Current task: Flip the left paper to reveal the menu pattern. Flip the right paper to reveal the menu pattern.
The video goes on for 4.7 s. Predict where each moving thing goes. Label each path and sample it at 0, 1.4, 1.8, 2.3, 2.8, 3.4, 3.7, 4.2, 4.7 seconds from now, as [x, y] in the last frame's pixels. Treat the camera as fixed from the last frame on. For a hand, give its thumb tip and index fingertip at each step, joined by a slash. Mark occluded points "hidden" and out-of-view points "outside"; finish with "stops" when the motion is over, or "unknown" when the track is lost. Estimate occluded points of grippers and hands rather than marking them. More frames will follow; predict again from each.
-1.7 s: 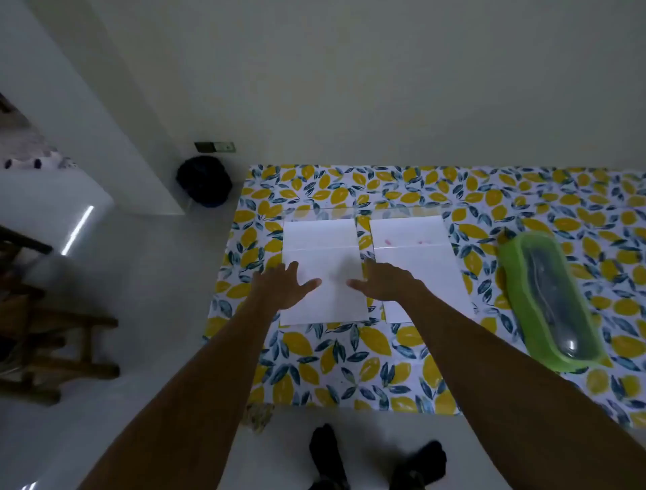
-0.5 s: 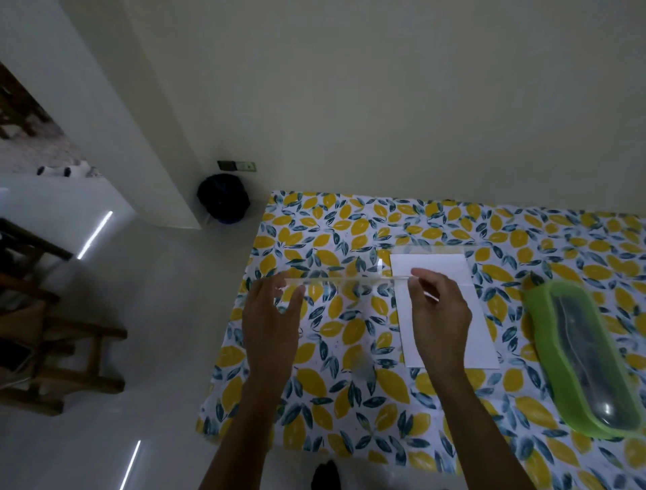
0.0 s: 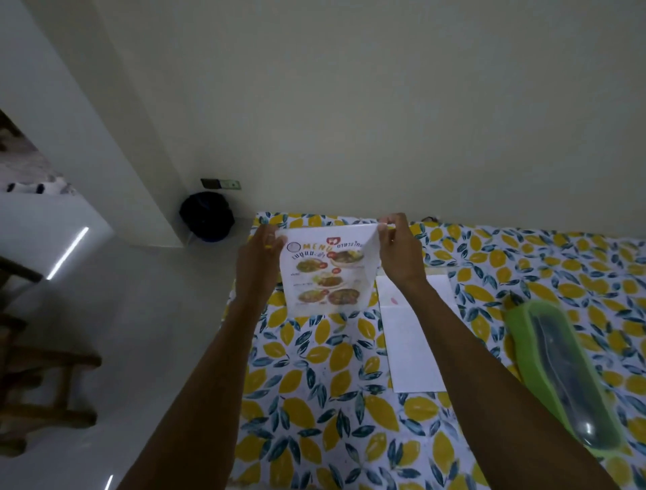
Thai food menu in clear stand: [328, 270] [323, 299] stops
Chinese food menu in clear stand: [414, 333] [414, 333] [414, 333] [436, 337] [487, 388] [486, 314] [471, 300] [464, 301] [471, 296]
left hand: [283, 238]/[280, 242] [381, 371]/[360, 354] [421, 373]/[399, 361] [423, 375]/[402, 365] [464, 414]/[435, 393] [461, 281]/[444, 300] [448, 261]/[430, 280] [439, 280]/[430, 278] [403, 309]/[381, 286]
right hand: [384, 223]/[386, 227] [469, 374]/[470, 357] [482, 375]/[478, 360] [498, 384]/[489, 367] [564, 439]/[564, 413] [556, 293]/[566, 310] [529, 281]/[529, 290] [523, 308]/[518, 297] [501, 333]/[515, 305]

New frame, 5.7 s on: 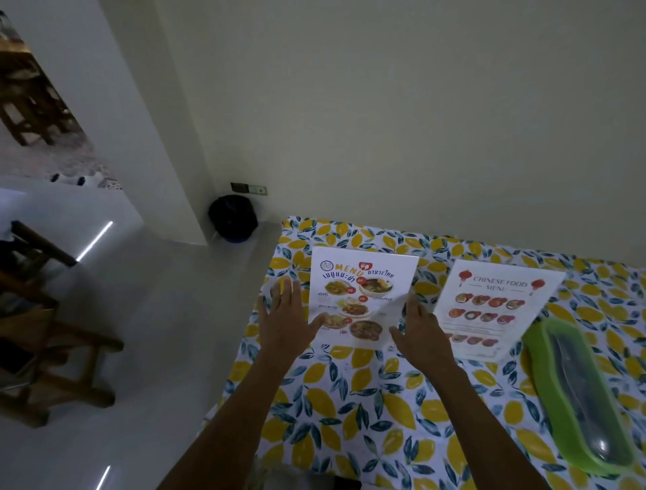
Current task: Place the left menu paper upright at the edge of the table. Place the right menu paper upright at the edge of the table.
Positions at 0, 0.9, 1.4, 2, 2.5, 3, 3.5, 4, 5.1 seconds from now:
Thai food menu in clear stand: [356, 298] [338, 224] [320, 187] [322, 193] [321, 195] [321, 195] [321, 195] [321, 195] hidden
Chinese food menu in clear stand: [490, 311] [490, 311] [490, 311] [490, 311] [490, 311] [490, 311] [490, 311] [490, 311] outside
left hand: [325, 311]/[293, 278] [300, 225]/[291, 221] [288, 188]/[283, 187] [289, 197]/[287, 194] [295, 202]/[287, 197] [337, 209]/[325, 195] [434, 265]/[416, 240] [470, 316]/[443, 287] [606, 284]/[609, 276]
right hand: [390, 327]/[415, 294] [373, 238]/[385, 234] [353, 195]/[360, 195] [352, 204]/[355, 207] [370, 206]/[377, 204] [404, 204]/[408, 196] [532, 261]/[531, 245] [548, 326]/[568, 299] outside

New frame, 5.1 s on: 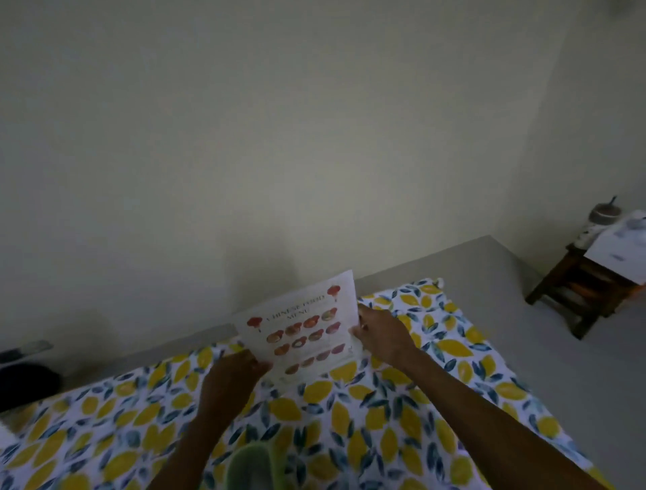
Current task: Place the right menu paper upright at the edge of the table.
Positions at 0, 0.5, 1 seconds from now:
Chinese food menu in clear stand: [305, 331] [410, 274] [406, 263]
left hand: [258, 389]/[260, 376] [383, 290]/[377, 288] [382, 279]/[377, 281]
right hand: [351, 325]/[352, 316] [445, 275]/[448, 270] [438, 265]/[444, 264]

